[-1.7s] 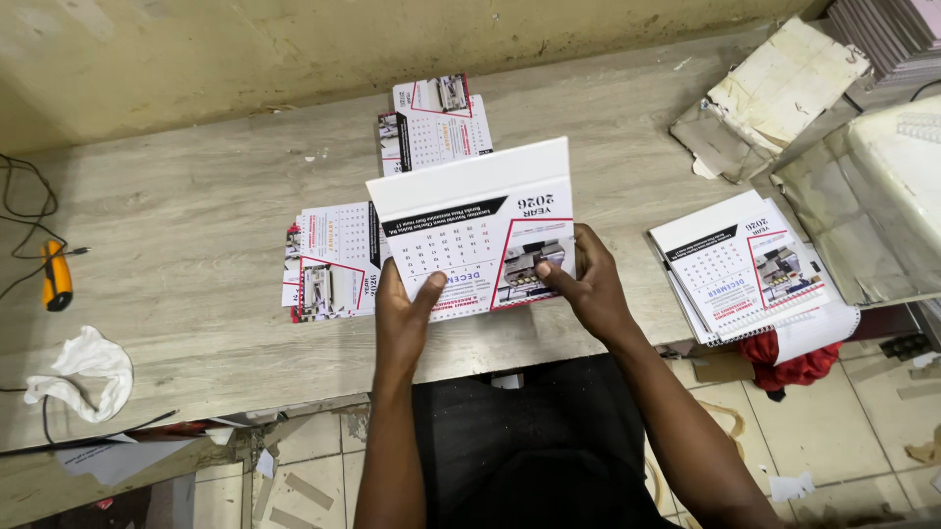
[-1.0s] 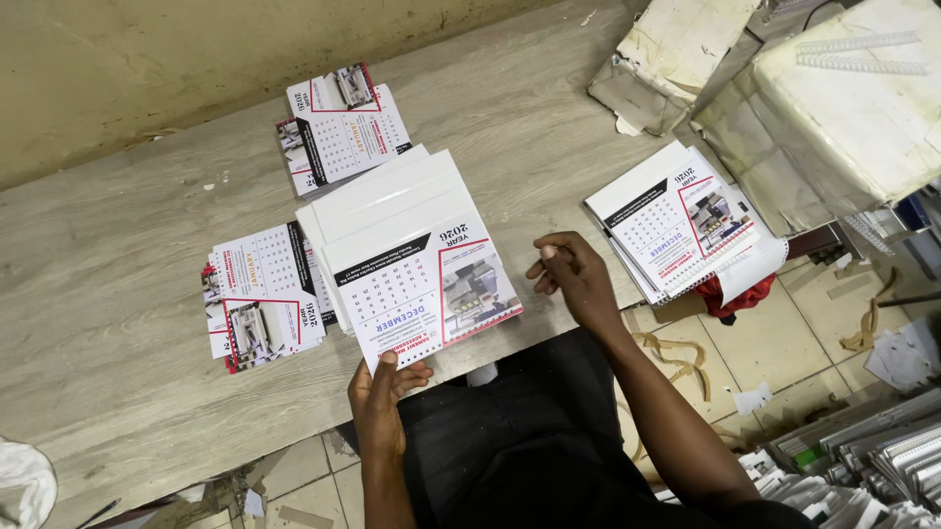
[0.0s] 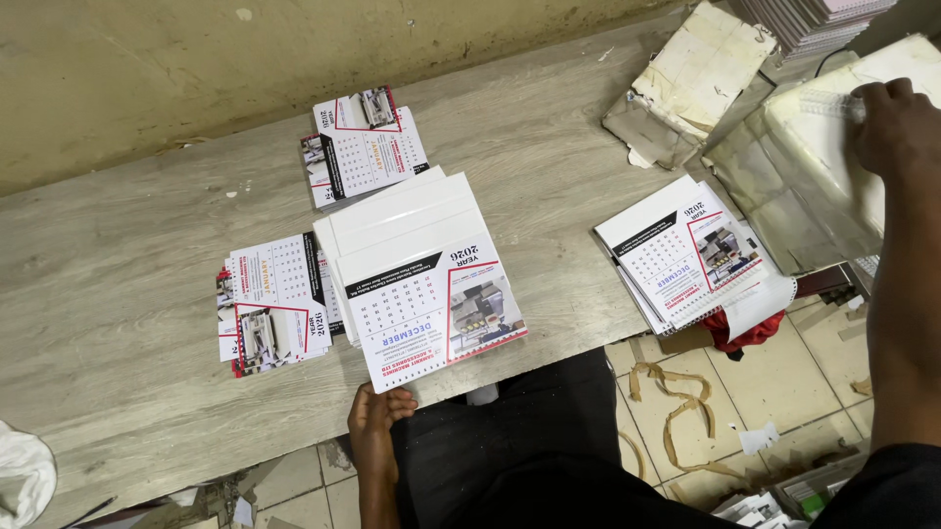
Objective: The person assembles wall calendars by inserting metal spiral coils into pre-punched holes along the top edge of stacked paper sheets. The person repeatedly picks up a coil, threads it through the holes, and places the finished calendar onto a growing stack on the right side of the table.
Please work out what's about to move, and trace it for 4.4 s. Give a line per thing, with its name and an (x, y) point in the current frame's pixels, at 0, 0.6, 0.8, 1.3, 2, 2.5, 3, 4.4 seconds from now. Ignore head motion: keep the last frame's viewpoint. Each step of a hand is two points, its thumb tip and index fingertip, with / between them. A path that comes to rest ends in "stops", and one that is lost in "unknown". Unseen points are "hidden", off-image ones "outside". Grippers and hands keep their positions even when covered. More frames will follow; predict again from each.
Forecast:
white spiral coil: (835, 110) (590, 168) (541, 218) (560, 256) (505, 410) (431, 375) (446, 369) (451, 372)
white spiral coil: (832, 98) (582, 157) (533, 205) (530, 213) stops
left hand: (381, 387)/(393, 384) (389, 386)/(405, 387) (378, 399)/(393, 397) (455, 404)/(468, 399) (471, 407)/(491, 416) (400, 407)/(401, 396) (392, 381)/(406, 388) (398, 378)/(414, 388)
right hand: (862, 125)/(859, 90) (611, 186)/(610, 174) (544, 208)/(546, 203) (567, 242)/(544, 245) (488, 430)/(482, 413) (419, 382)/(402, 376) (418, 434)/(419, 425) (482, 359)/(492, 359)

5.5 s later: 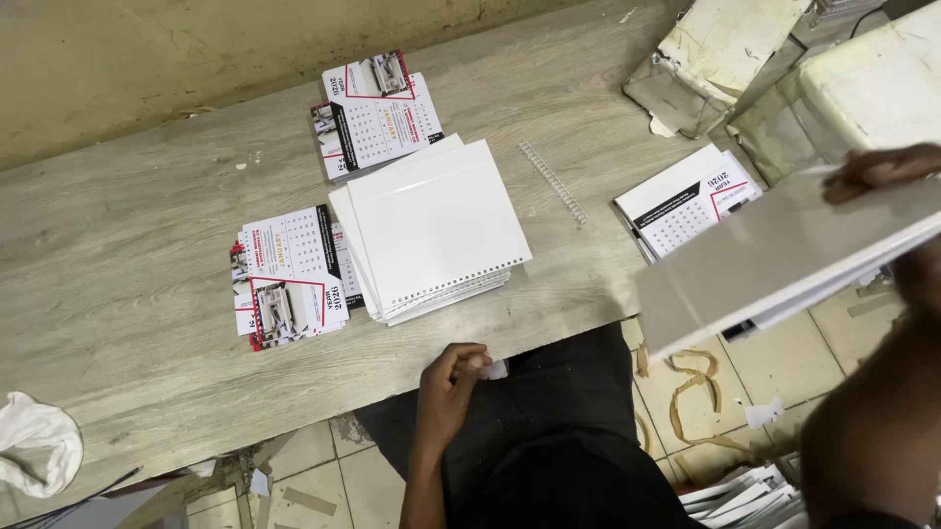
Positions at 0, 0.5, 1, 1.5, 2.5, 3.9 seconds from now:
2026 calendar with white backing: (794, 257) (704, 227) (710, 215) stops
set of 2026 calendar pages: (294, 275) (294, 275) (286, 268) (292, 270) (416, 298) (435, 237)
white punched backing board: (438, 223) (438, 223) (438, 223) (438, 223) (473, 210) (427, 205)
white spiral coil: (890, 165) (667, 177) (676, 166) stops
left hand: (479, 355)/(487, 350) (439, 366)/(450, 361) (349, 309)/(310, 298) (336, 310)/(318, 303) (318, 328)/(342, 305) (379, 269)/(338, 233)
right hand: (873, 223)/(846, 179) (661, 166)/(652, 148) (507, 318)/(501, 313) (536, 321)/(528, 317) (514, 285)/(504, 281) (488, 237)/(493, 185)

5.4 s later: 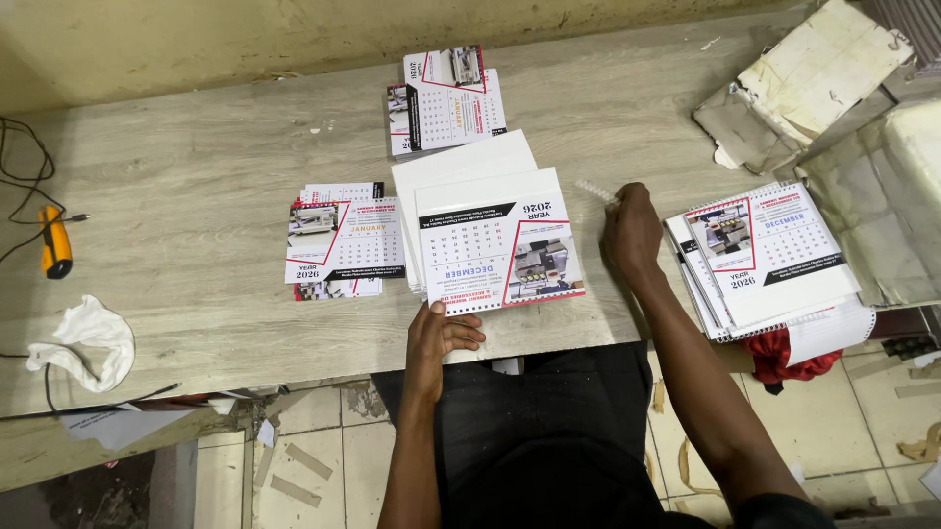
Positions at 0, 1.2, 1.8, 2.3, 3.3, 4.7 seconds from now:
white spiral coil: (606, 197) (500, 309) (509, 304) stops
right hand: (614, 208)/(623, 199) (487, 321)/(468, 313) (487, 346)/(478, 339) (500, 298)/(493, 323) (541, 303)/(544, 308) (560, 288)/(554, 302)

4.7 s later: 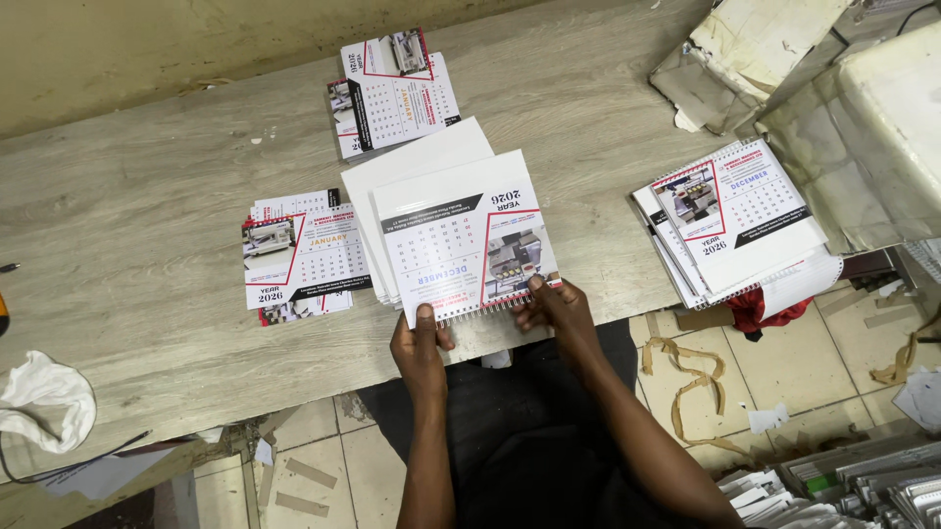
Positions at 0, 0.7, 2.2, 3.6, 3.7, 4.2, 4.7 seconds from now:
set of 2026 calendar pages: (470, 254) (706, 209) (714, 233) stops
set of 2026 calendar pages: (307, 257) (307, 257) (307, 257) (298, 281) (274, 294) (439, 394) (502, 310)
white punched backing board: (453, 185) (650, 157) (677, 180) stops
white spiral coil: (485, 307) (757, 258) hidden (742, 283) stops
white spiral coil: hidden outside (563, 153) (531, 192) stops
white spiral coil: hidden outside (559, 147) (530, 185) stops
left hand: (423, 306)/(439, 325) (474, 327)/(489, 336) (450, 344)/(464, 349) (289, 273)/(275, 257) (259, 302)/(246, 294) (460, 435)/(462, 425) (453, 331)/(435, 298)
right hand: (532, 283)/(528, 297) (730, 250)/(737, 232) (589, 148)/(570, 139) (540, 292)/(526, 284) (544, 295)/(529, 287) (487, 389)/(470, 368) (544, 310)/(539, 284)

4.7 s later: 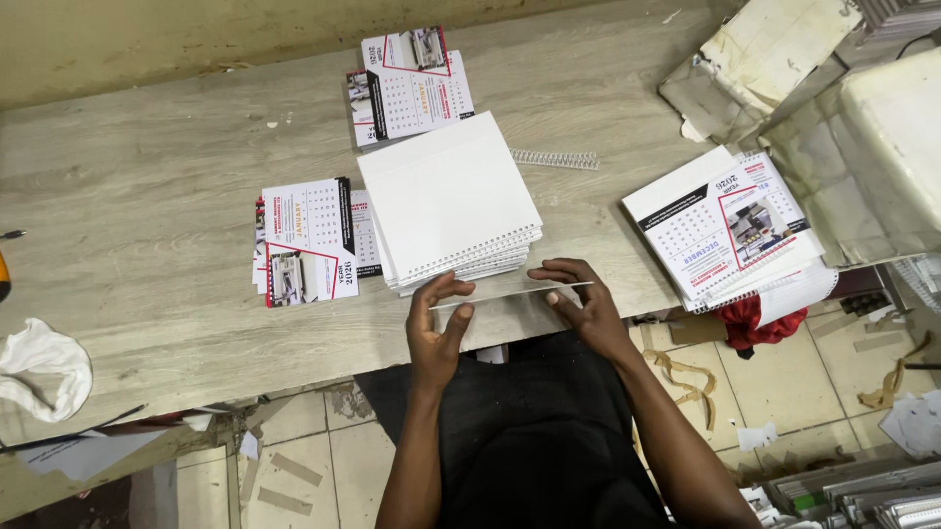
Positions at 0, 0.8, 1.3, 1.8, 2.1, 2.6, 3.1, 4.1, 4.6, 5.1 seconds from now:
set of 2026 calendar pages: (512, 294) (470, 236) (482, 213) (466, 241) (460, 280) (473, 297) (466, 221) (522, 346) (486, 277) (478, 254)
white punched backing board: (448, 195) (448, 195) (428, 150) (438, 162) (440, 197) (428, 224) (458, 187) (509, 280) (469, 204) (459, 188)
left hand: (466, 307)/(449, 275) (403, 263)/(377, 238) (397, 271)/(373, 242) (406, 287)/(376, 255) (389, 314)/(359, 287) (424, 325)/(410, 296) (410, 246)/(380, 211) (475, 389)/(484, 372) (441, 336)/(450, 319) (435, 314)/(449, 320)
right hand: (553, 296)/(549, 271) (552, 251)/(552, 230) (544, 237)/(547, 221) (539, 254)/(539, 242) (538, 288)/(538, 279) (548, 287)/(546, 275) (525, 216)/(534, 163) (568, 360)/(568, 321) (542, 294)/(539, 260) (580, 165)/(577, 168)

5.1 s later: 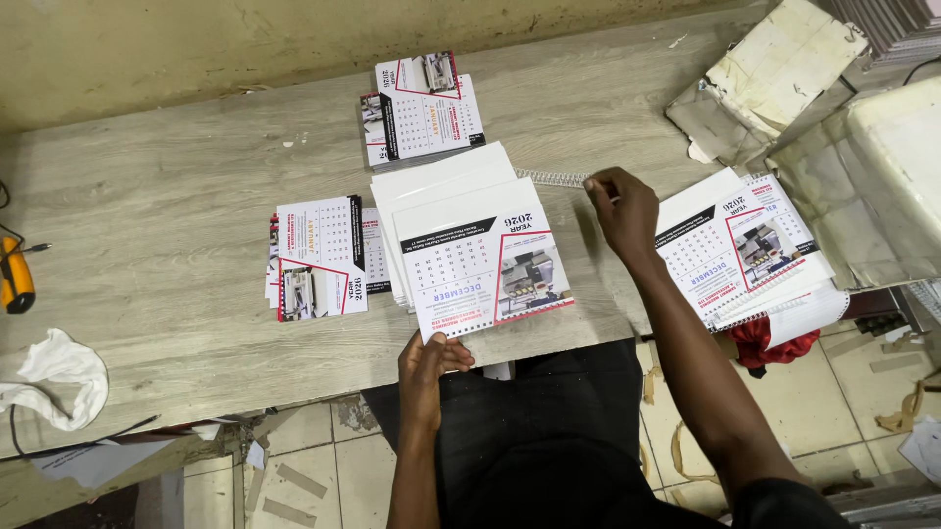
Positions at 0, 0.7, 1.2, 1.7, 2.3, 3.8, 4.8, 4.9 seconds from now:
set of 2026 calendar pages: (485, 273) (485, 272) (485, 272) (486, 274) (487, 272) (487, 273) (777, 271) (776, 265)
white punched backing board: (468, 209) (465, 208) (465, 208) (466, 210) (467, 207) (469, 208) (774, 285) (775, 272)
white spiral coil: (560, 181) (564, 235) (584, 241) (454, 348) (460, 335) (520, 315) (912, 262) (833, 219)
left hand: (442, 333)/(456, 339) (421, 352)/(449, 352) (452, 359)/(468, 354) (455, 364)/(457, 344) (445, 341)/(454, 340) (440, 327)/(459, 348) (534, 393)/(536, 392) (537, 390)/(539, 387)
right hand: (587, 187)/(584, 189) (571, 234)/(570, 230) (606, 247)/(589, 238) (480, 346)/(466, 329) (474, 339)/(458, 330) (543, 308)/(537, 317) (857, 268)/(839, 255) (853, 231)/(826, 213)

